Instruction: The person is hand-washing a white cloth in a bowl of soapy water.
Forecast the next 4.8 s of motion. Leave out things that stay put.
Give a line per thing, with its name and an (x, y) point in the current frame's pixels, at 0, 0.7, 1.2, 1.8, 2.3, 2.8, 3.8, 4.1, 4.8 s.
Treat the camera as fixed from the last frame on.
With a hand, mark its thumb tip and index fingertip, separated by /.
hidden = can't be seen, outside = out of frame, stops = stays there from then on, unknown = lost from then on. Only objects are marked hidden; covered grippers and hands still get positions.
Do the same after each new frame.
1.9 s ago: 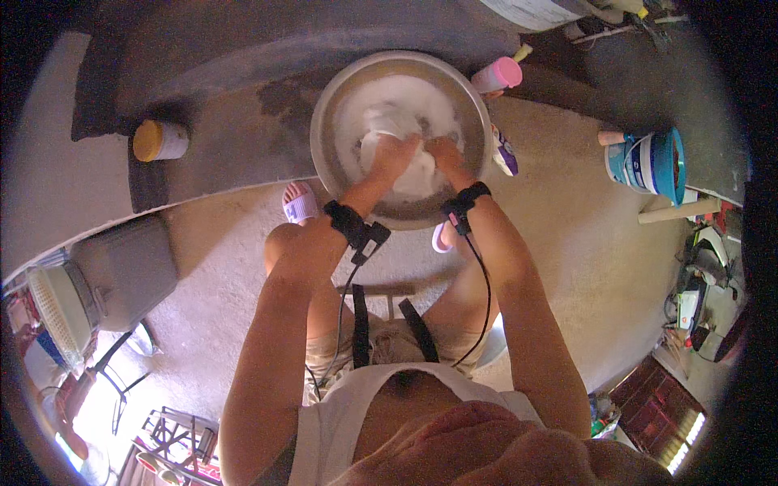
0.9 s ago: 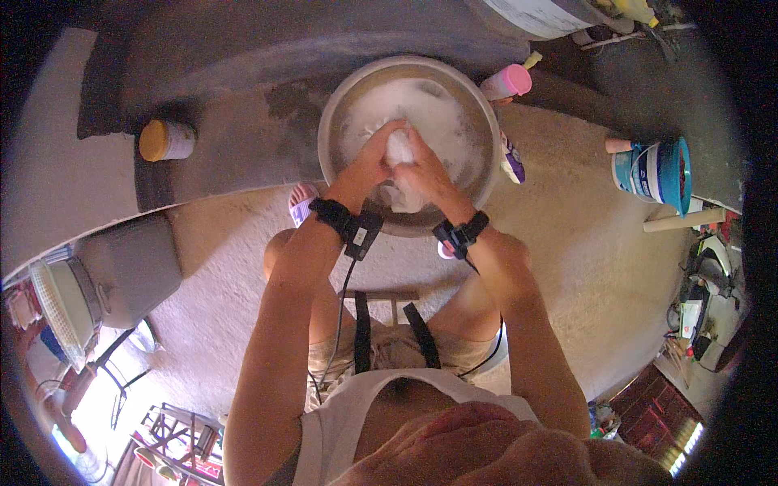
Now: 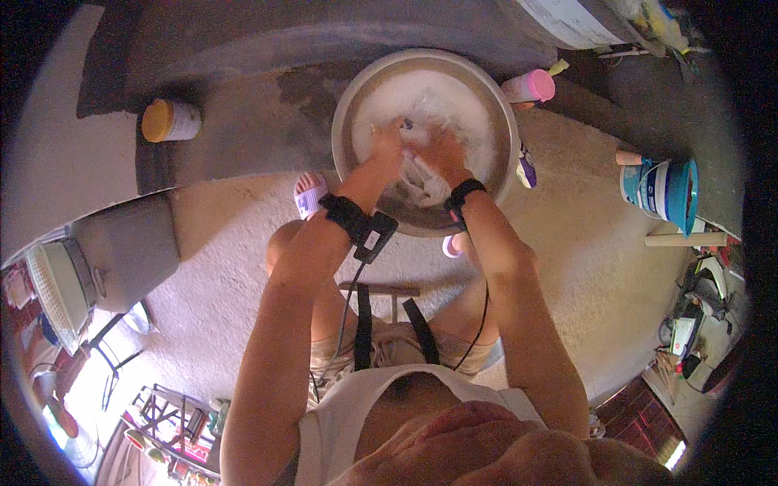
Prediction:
white cloth: (417, 158) (415, 163) (433, 148) (412, 158) (406, 159) (437, 136) (444, 118) (449, 127) (453, 123)
left hand: (409, 145)/(400, 117) (426, 140)/(427, 133) (421, 144)/(418, 127) (400, 115)/(410, 121) (405, 142)/(398, 123) (446, 144)/(425, 116) (427, 146)/(418, 115) (428, 144)/(419, 125) (425, 145)/(423, 121)
right hand: (422, 138)/(440, 119) (407, 161)/(413, 138) (445, 136)/(454, 129) (400, 152)/(410, 119) (399, 140)/(405, 133) (451, 108)/(449, 99) (451, 121)/(453, 93) (463, 106)/(465, 91) (487, 100)/(476, 88)

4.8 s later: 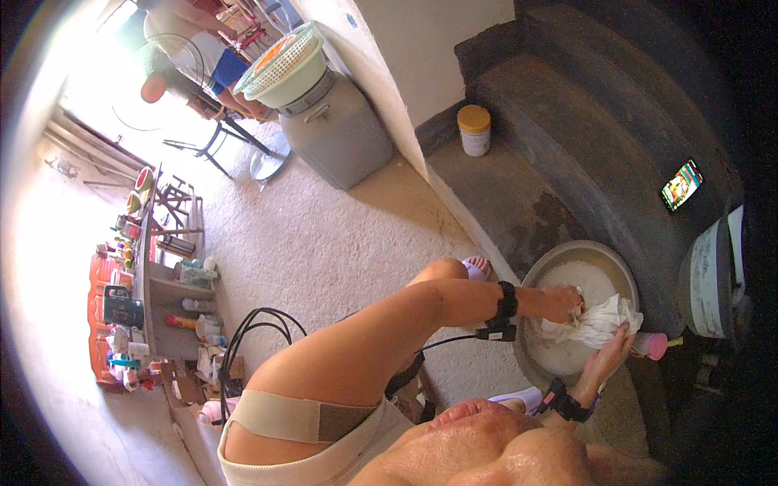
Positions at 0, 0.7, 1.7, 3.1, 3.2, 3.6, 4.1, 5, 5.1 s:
white cloth: (598, 323) (595, 315) (591, 324) (585, 317) (581, 316) (575, 325) (612, 339) (603, 318) (596, 316)
left hand: (570, 322)/(583, 307) (590, 290)/(600, 278) (597, 292)/(589, 298) (593, 302)/(585, 290) (597, 312)/(591, 303) (572, 336)/(579, 324) (563, 323)/(577, 308) (563, 295)/(571, 267) (556, 291)/(565, 263)
right hand: (630, 322)/(629, 314) (608, 331)/(624, 324) (617, 335)/(631, 317) (607, 333)/(625, 310) (603, 332)/(627, 302) (580, 333)/(595, 297) (620, 338)/(627, 328) (644, 349)/(659, 336) (639, 345)/(651, 333)

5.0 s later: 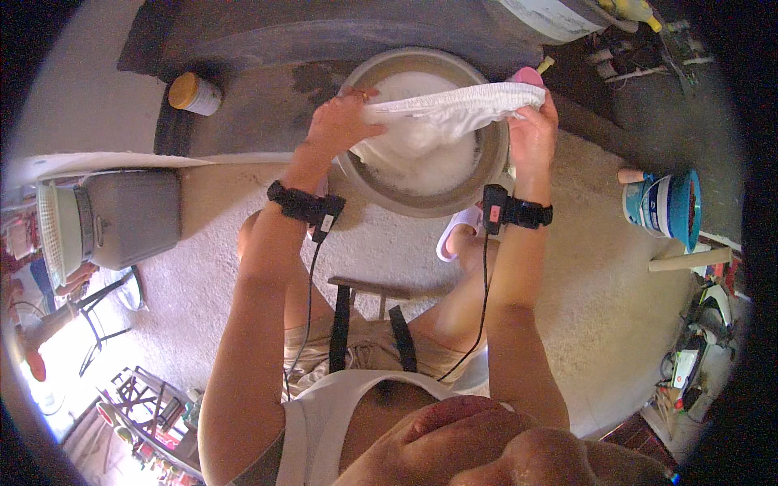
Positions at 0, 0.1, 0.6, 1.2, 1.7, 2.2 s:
white cloth: (444, 113) (434, 118) (434, 106) (367, 109) (411, 116) (413, 117)
left hand: (385, 132)/(369, 103) (374, 136)/(359, 105) (374, 92)/(356, 74) (397, 123)/(414, 144) (315, 181)/(320, 196) (310, 198)/(320, 198)
right hand: (517, 102)/(521, 79) (507, 102)/(510, 82) (506, 105)/(513, 83) (431, 109)/(434, 94) (422, 108)/(424, 98) (418, 108)/(421, 99)

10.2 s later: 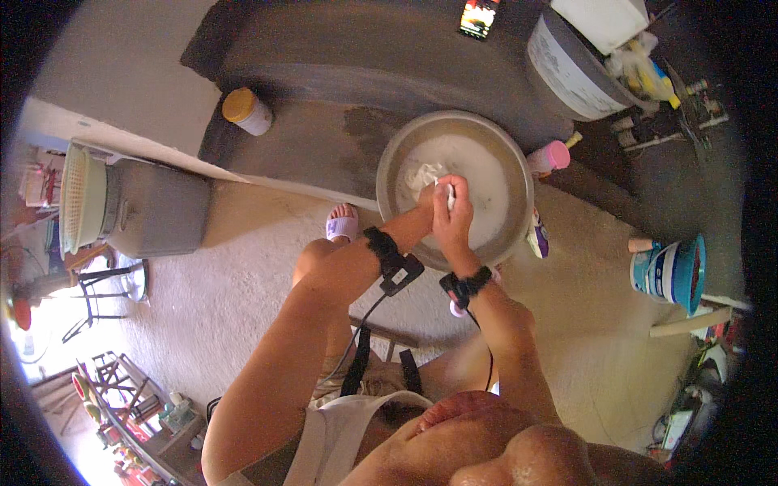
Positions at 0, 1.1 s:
left hand: (442, 173)/(455, 186) (455, 188)/(462, 186)

